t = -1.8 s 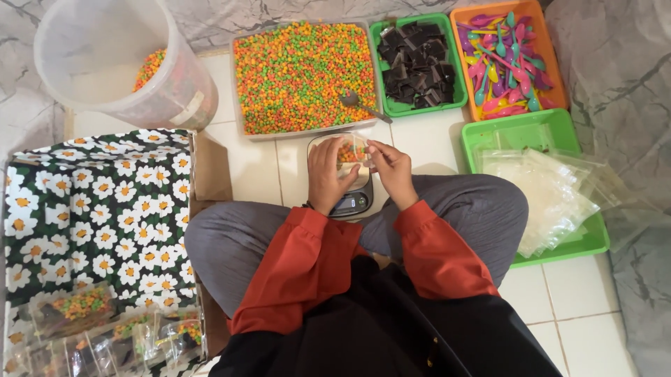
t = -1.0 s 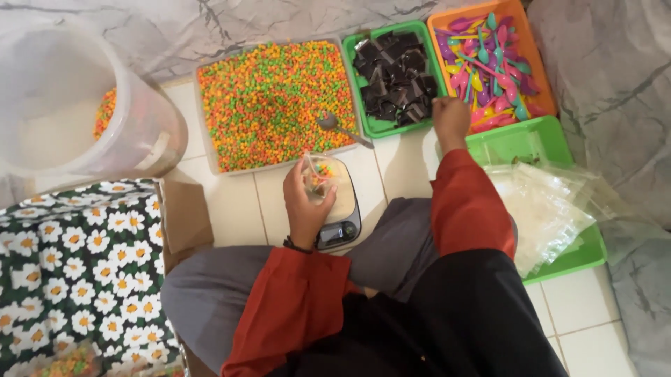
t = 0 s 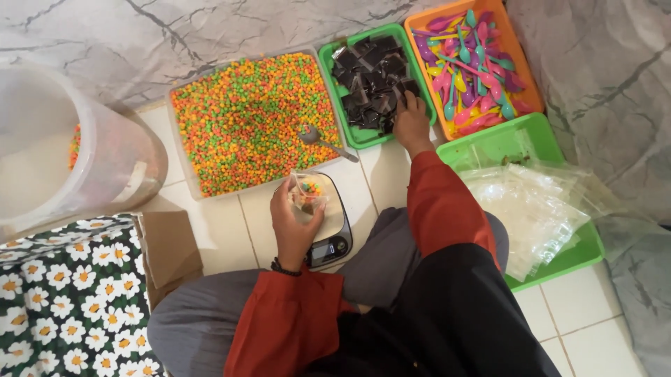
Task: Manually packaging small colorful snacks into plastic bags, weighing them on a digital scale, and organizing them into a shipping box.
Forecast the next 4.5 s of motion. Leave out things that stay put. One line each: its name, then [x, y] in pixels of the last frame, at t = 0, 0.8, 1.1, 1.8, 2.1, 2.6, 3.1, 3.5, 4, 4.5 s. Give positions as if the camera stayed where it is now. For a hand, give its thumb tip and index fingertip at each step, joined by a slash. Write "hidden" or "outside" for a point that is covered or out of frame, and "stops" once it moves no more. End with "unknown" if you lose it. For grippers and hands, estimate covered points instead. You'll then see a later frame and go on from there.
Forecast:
clear zip bag of colorful snacks: [308, 195] [316, 191] [313, 194] [325, 192] [327, 194] [316, 193] [316, 193] [316, 193] [314, 195] [290, 218]
dark chocolate sachet: [403, 96] [327, 166] [311, 198] hidden hidden hidden hidden hidden hidden hidden
left hand: [324, 207]/[290, 179] [328, 208]/[294, 181] [327, 211]/[293, 185] [332, 218]/[306, 183] [329, 220]/[297, 179] [226, 215]/[194, 200] [242, 207]/[211, 191] [242, 208]/[213, 193] [264, 215]/[242, 199] [315, 236]/[267, 197]
right hand: [397, 117]/[401, 101] [338, 160]/[333, 158] [324, 201]/[314, 196] [349, 189]/[349, 183] [345, 188]/[343, 188] [351, 182]/[354, 183] [368, 173]/[369, 172] [362, 177]/[361, 177] [346, 190]/[349, 187] [311, 221]/[308, 220]

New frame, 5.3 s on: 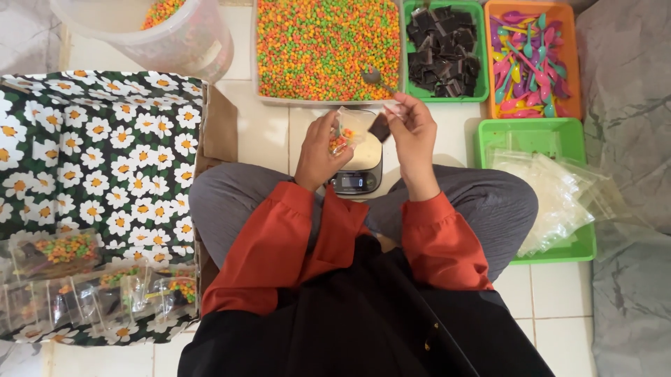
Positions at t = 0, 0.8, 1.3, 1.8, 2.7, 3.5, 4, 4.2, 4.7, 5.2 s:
clear zip bag of colorful snacks: [345, 134] [344, 135] [342, 132] [342, 132] [339, 134] [343, 156] stops
dark chocolate sachet: [382, 125] [354, 123] [343, 129] [342, 130] [336, 129] [349, 143] stops
left hand: [353, 148]/[338, 113] [358, 152]/[343, 109] [358, 146]/[337, 103] [358, 148]/[338, 105] [357, 148]/[334, 112] [346, 135]/[345, 131] [349, 137]/[348, 132] [349, 138]/[348, 134] [344, 134]/[345, 130] [350, 138]/[350, 131]
right hand: [389, 117]/[394, 94] [364, 117]/[368, 92] [352, 130]/[361, 100] [342, 134]/[358, 102] [350, 136]/[362, 101] [356, 138]/[360, 120] [356, 141]/[355, 138] stops

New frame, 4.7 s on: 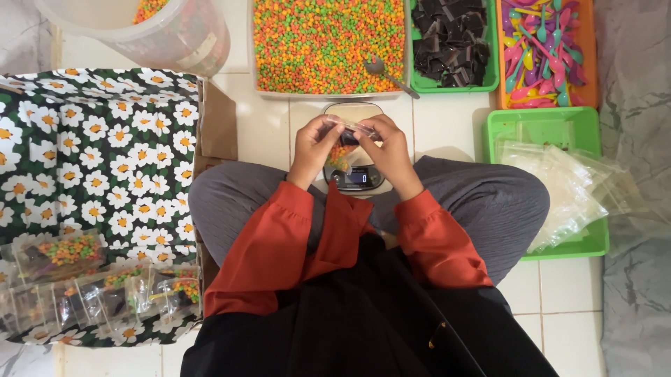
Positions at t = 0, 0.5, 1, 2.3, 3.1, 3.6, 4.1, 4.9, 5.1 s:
clear zip bag of colorful snacks: [344, 148] [343, 151] [343, 153] [342, 151] [341, 156] [339, 152] [237, 119] [68, 235] [69, 235]
dark chocolate sachet: [349, 137] [349, 139] [350, 140] [348, 140] [346, 144] [345, 141] [206, 126] [11, 262] hidden
left hand: [343, 128]/[343, 123] [349, 132]/[348, 125] [348, 132]/[350, 126] [347, 131]/[346, 127] [346, 133]/[346, 130] [344, 134]/[343, 128] [190, 128]/[183, 123] [4, 271]/outside outside
right hand: [357, 135]/[359, 129] [354, 133]/[354, 128] [356, 133]/[355, 129] [357, 135]/[359, 132] [352, 137]/[354, 132] [353, 139]/[360, 125] [393, 130]/[390, 126] [400, 130]/[399, 128] [402, 132]/[400, 127]

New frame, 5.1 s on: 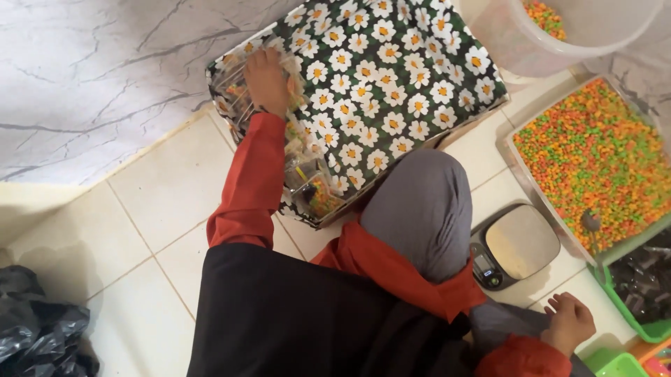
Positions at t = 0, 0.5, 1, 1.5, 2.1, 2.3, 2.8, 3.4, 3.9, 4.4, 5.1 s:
clear zip bag of colorful snacks: [287, 80] [260, 77] [268, 78] stops
clear zip bag: hidden hidden hidden hidden outside outside outside [592, 269] [579, 266] [595, 259] [580, 250]
left hand: [278, 63]/[276, 55] [308, 88]/[294, 67] [480, 187]/[496, 162] [481, 220]/[487, 200] [492, 216]/[496, 197] [492, 216]/[496, 198] [487, 216]/[492, 197] [568, 221]/[565, 224] [554, 245]/[563, 242] [550, 271]/[549, 264] [556, 277]/[543, 264]
right hand: [565, 298]/[567, 293] [563, 294]/[564, 290] [565, 294]/[571, 300] outside outside outside outside [616, 303]/[648, 292] [613, 302]/[629, 291] [560, 272]/[577, 273] [562, 275]/[564, 265]

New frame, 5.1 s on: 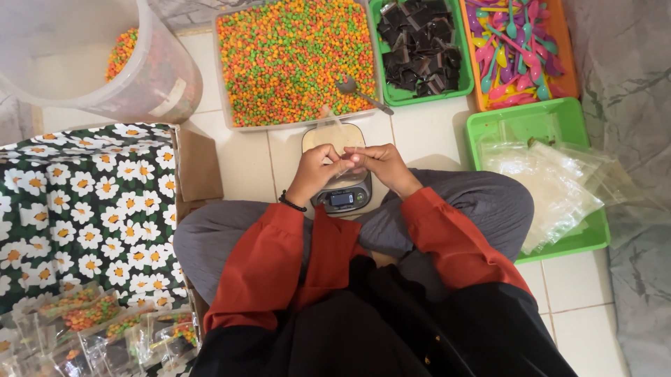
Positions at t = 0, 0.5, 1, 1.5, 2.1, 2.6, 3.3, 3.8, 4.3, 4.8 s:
clear zip bag: [333, 136] [331, 135] [354, 170] [355, 166] [359, 161] [336, 152] [332, 132] [333, 133] [333, 149] [326, 159]
small teal plastic spoon: hidden hidden hidden hidden hidden hidden hidden [500, 50] [367, 132] [325, 165]
left hand: [350, 166]/[337, 167] [361, 161]/[352, 175] [369, 184]/[371, 141] [378, 191]/[367, 145] [377, 187]/[353, 132] [360, 165]/[337, 125] [349, 148]/[320, 111] [351, 148]/[323, 112] [351, 162]/[327, 120] [350, 170]/[317, 127]
right hand: [353, 157]/[348, 148] [360, 156]/[360, 140] [364, 170]/[360, 164] [353, 172]/[354, 164] [361, 162]/[361, 150] [418, 123]/[413, 109] [485, 75]/[490, 76] [496, 61]/[500, 63] [366, 138]/[367, 127] [364, 152]/[363, 145]

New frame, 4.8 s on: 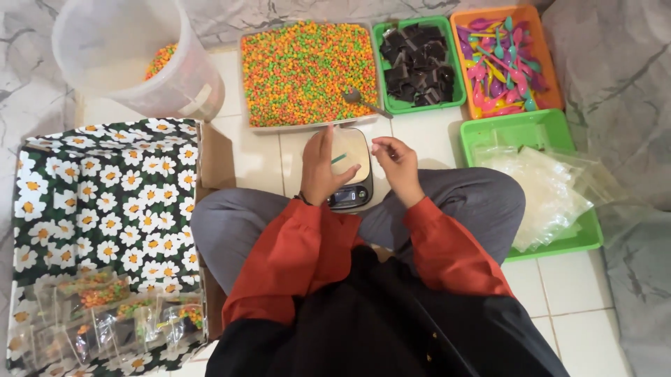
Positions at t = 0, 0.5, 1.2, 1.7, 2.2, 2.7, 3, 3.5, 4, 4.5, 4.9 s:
clear zip bag: [340, 152] [303, 102] [313, 82] [313, 92] [314, 95] [315, 85] [314, 82] [310, 82] [316, 92] [321, 73] [316, 60]
small teal plastic spoon: [338, 159] [310, 120] [317, 90] [320, 95] [324, 97] [321, 84] [320, 82] hidden hidden hidden hidden
metal spoon: [364, 103] [364, 103] [372, 92] [367, 76] [358, 67] [361, 44] [381, 65] [367, 75] [359, 68] [353, 39] [375, 71]
left hand: [361, 164]/[332, 123] [337, 112]/[287, 76] [336, 87]/[303, 50] [332, 103]/[311, 65] [336, 105]/[318, 71] [332, 89]/[313, 58] [330, 86]/[310, 55] [330, 89]/[316, 53] [338, 97]/[323, 61] [338, 76]/[307, 48] [326, 64]/[301, 44]
right hand: [374, 148]/[373, 142] [403, 94]/[401, 86] [390, 101]/[391, 100] [403, 74]/[395, 78] [393, 57]/[386, 64] [400, 48]/[394, 48] [402, 70]/[398, 68] [400, 73]/[393, 76] [401, 59]/[392, 64] [396, 49]/[387, 46] [400, 77]/[395, 77]

